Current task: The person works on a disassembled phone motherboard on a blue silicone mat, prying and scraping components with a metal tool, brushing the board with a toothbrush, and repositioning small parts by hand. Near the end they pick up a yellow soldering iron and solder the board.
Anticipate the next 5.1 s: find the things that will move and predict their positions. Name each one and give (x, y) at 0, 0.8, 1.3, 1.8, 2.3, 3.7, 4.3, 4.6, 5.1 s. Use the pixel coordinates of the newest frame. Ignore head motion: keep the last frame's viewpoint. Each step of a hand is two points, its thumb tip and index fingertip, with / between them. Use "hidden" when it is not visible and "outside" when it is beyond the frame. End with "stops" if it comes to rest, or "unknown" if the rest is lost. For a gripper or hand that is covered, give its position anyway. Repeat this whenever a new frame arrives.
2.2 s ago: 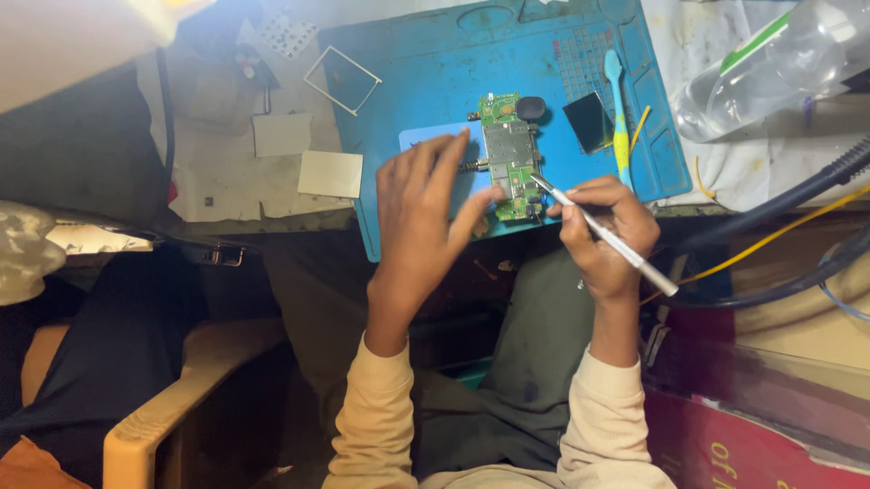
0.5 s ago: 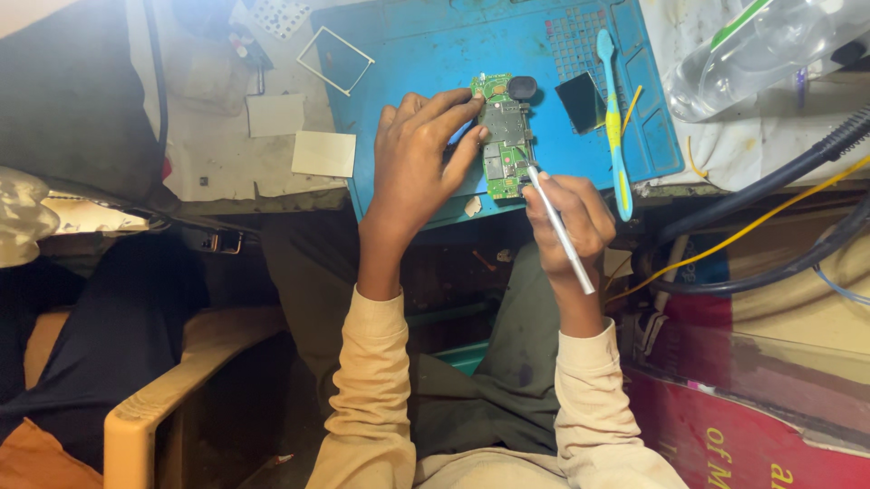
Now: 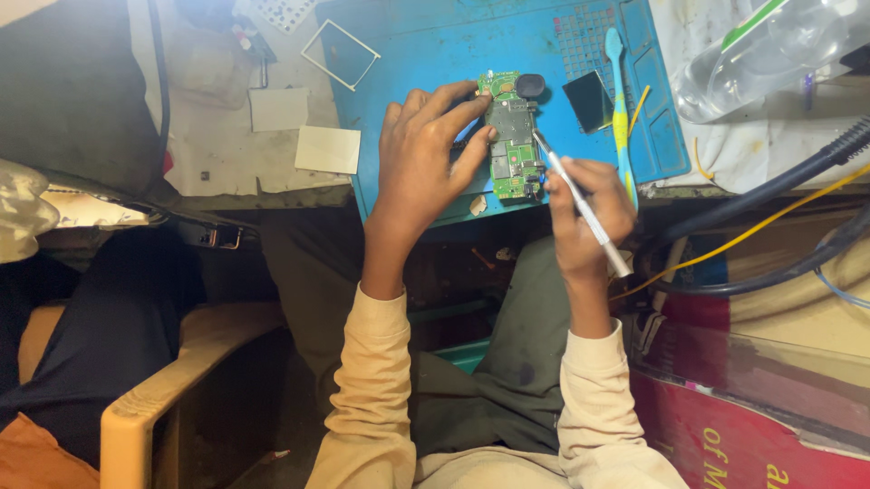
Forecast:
silver craft knife: (580, 204) (629, 125) (614, 144) (633, 128) (637, 177) (510, 276) (520, 278) (503, 286) (485, 290)
blue circuit board holder with screw clamp: (468, 136) (471, 134) (472, 134) (471, 134) (469, 146) (444, 119) stops
left hand: (489, 133)/(487, 100) (491, 138)/(486, 104) (492, 138)/(487, 104) (491, 138)/(486, 104) (477, 143)/(474, 132) (489, 181)/(487, 133) stops
right hand: (552, 175)/(566, 162) (566, 118)/(570, 117) (556, 125)/(562, 127) (568, 118)/(572, 121) (575, 151)/(581, 145) (502, 215)/(517, 210) (512, 202)/(527, 207) (502, 206)/(517, 208) (501, 216)/(512, 207)

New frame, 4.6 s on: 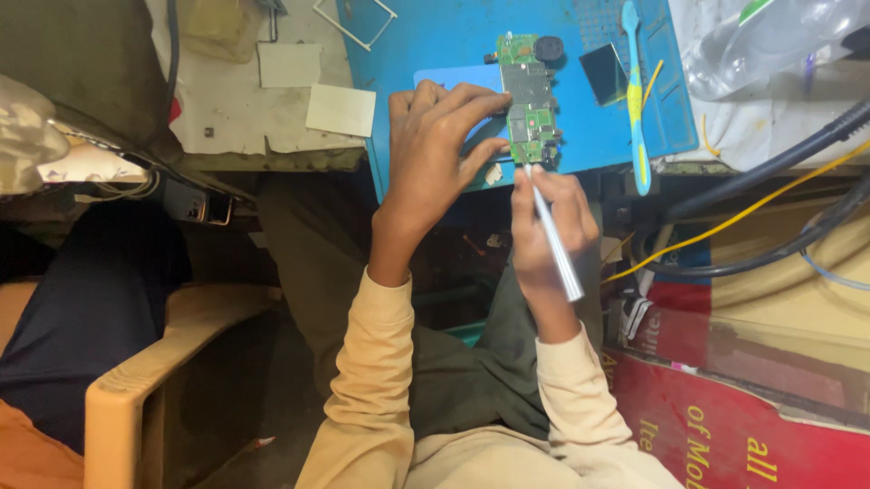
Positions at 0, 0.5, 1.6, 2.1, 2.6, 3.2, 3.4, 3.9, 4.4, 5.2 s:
silver craft knife: (551, 231) (543, 229) (600, 152) (579, 74) stops
green phone motherboard: (529, 99) (529, 97) (527, 91) (527, 91) (534, 105) (521, 90) (519, 81) stops
blue circuit board holder with screw clamp: (465, 79) (462, 79) (470, 115) (468, 114) (476, 119) (469, 122) (467, 119) (474, 114) (484, 111) (466, 115)
left hand: (506, 147)/(505, 98) (507, 144)/(506, 99) (447, 122)/(440, 98) (437, 123)/(431, 105) (447, 120)/(441, 106) (448, 134)/(440, 119) (451, 131)/(445, 117) (462, 123)/(452, 112) (476, 121)/(477, 99) (437, 134)/(427, 115)
right hand: (519, 173)/(534, 176) (518, 184)/(531, 174) (588, 121)/(600, 98) (515, 141)/(559, 110) (509, 155)/(545, 146) (499, 153)/(548, 124) (502, 147)/(552, 105) (526, 153)/(560, 117) (533, 158)/(560, 127) (533, 148)/(558, 110)

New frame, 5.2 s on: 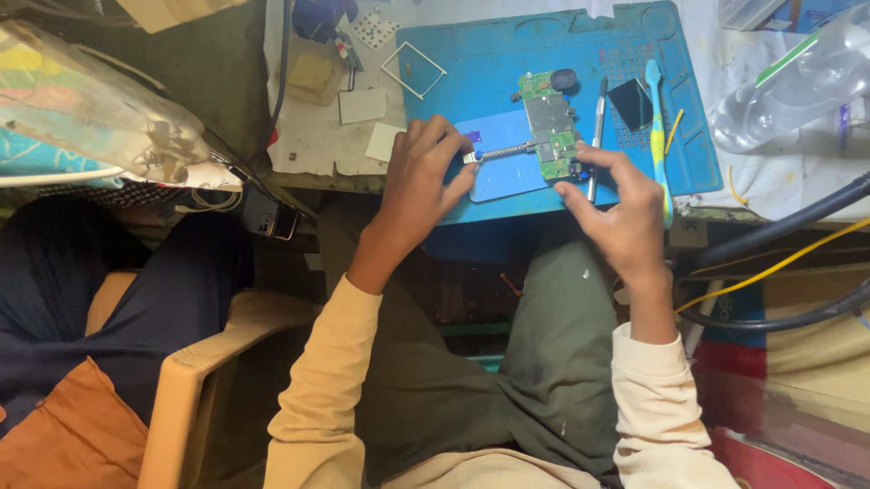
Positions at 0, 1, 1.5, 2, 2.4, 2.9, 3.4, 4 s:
silver craft knife: (597, 137) (597, 137) (597, 137) (597, 137) (597, 137) (597, 137) (597, 137) (634, 113)
green phone motherboard: (549, 125) (553, 120) (542, 81) (539, 72) (537, 74) (540, 89) (547, 123) (546, 131)
left hand: (473, 169)/(466, 153) (504, 155)/(489, 152) (505, 150)/(492, 147) (505, 148)/(491, 146) (503, 151)/(490, 146) (493, 156)/(484, 146) (486, 151)/(488, 138) (484, 148)/(481, 138)
right hand: (559, 187)/(584, 154) (587, 188)/(594, 157) (515, 153)/(519, 140) (520, 150)/(522, 137) (511, 146)/(526, 135) (518, 155)/(514, 146) (560, 162)/(587, 127) (634, 162)/(630, 129)

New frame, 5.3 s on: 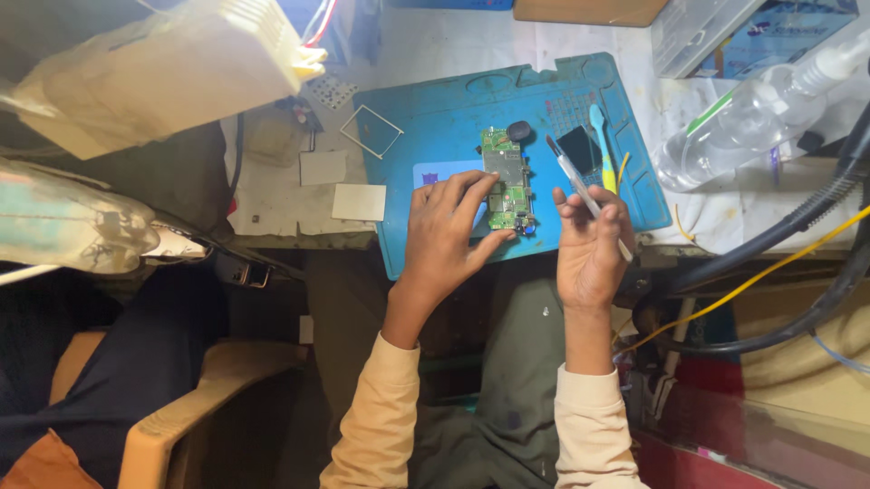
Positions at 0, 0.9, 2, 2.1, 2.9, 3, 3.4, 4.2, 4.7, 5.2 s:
silver craft knife: (589, 200) (577, 280) (545, 285) (545, 286) (546, 292) (548, 289) (542, 291) (544, 288) (550, 284) (560, 193)
blue circuit board holder with screw clamp: (446, 178) (444, 191) (428, 178) (427, 177) (425, 172) (423, 172) (429, 174) (427, 180) stops
left hand: (513, 235)/(492, 177) (509, 236)/(477, 158) (506, 234)/(482, 163) (506, 234)/(483, 163) (507, 235)/(483, 165) (507, 234)/(482, 165) (505, 235)/(483, 167) (507, 233)/(482, 169) (508, 232)/(480, 167) (509, 224)/(489, 161)
right hand: (615, 213)/(597, 198) (536, 246)/(540, 231) (518, 234)/(527, 231) (519, 234)/(526, 231) (518, 236)/(527, 232) (519, 236)/(527, 232) (517, 237)/(524, 234) (518, 234)/(526, 233) (525, 232)/(533, 230) (552, 169)/(548, 145)

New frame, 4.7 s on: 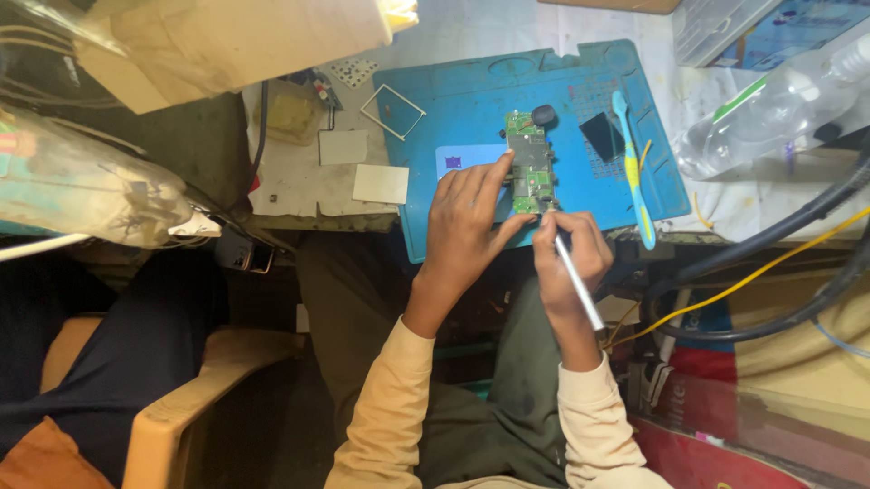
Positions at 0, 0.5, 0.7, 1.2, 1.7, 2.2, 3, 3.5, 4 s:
silver craft knife: (571, 269) (583, 179) (569, 176) (567, 151) (568, 156) stops
blue circuit board holder with screw clamp: (468, 159) (467, 156) (473, 157) (493, 161) (492, 178) stops
small tub of yellow flux: (291, 114) (291, 114) (291, 114) (291, 114) (294, 117) (358, 137) (476, 95) stops
left hand: (532, 217)/(507, 150) (530, 209)/(515, 144) (532, 207)/(514, 147) (514, 209)/(505, 160) (302, 149)/(285, 131) (352, 174)/(345, 156) (429, 250)/(442, 229) (411, 209)/(426, 192) (407, 204)/(390, 167)
right hand: (547, 217)/(555, 215) (575, 155)/(572, 130) (579, 158)/(574, 135) (574, 180)/(573, 156) (571, 180)/(574, 163) (569, 181)/(574, 165) (632, 88)/(640, 63) (645, 75)/(667, 49) (545, 93)/(552, 60)

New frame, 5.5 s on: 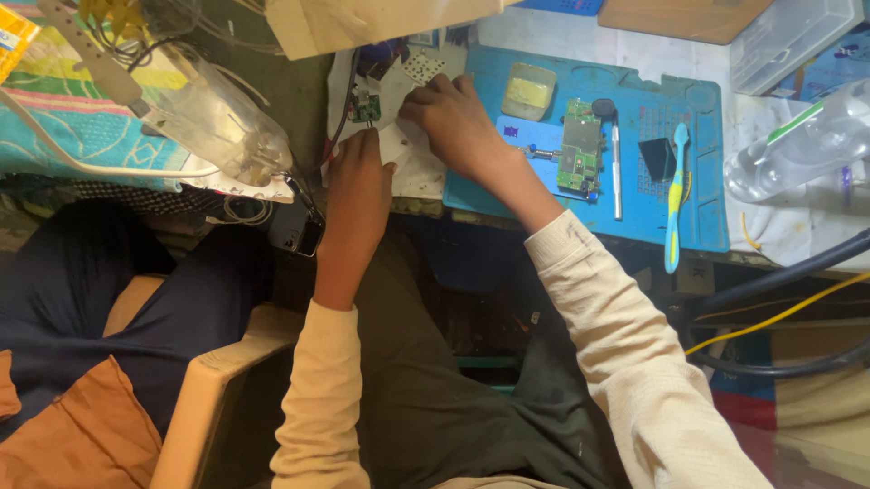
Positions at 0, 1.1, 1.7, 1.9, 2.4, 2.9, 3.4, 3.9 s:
white rectangular sheet: (394, 141) (394, 141) (449, 131) (528, 131) (676, 159) stops
greyish translucent rectangular sheet: hidden hidden (461, 128) (534, 127) (674, 155) (663, 151) stops
thin white rectangular frame: hidden (404, 103) (437, 112) (445, 114) stops
left hand: (393, 164)/(377, 124) (380, 126)/(379, 87) (449, 143)/(421, 61) (499, 167)/(475, 71) (490, 222)/(478, 176) (503, 227)/(494, 196) (522, 268)/(530, 249) (492, 250)/(491, 220)
right hand: (428, 122)/(394, 110) (423, 110)/(419, 101) (483, 135)/(483, 120) (546, 131)/(563, 96) (670, 152)/(659, 130) (649, 169)/(659, 132) (569, 230)/(567, 185) (607, 313)/(568, 277)

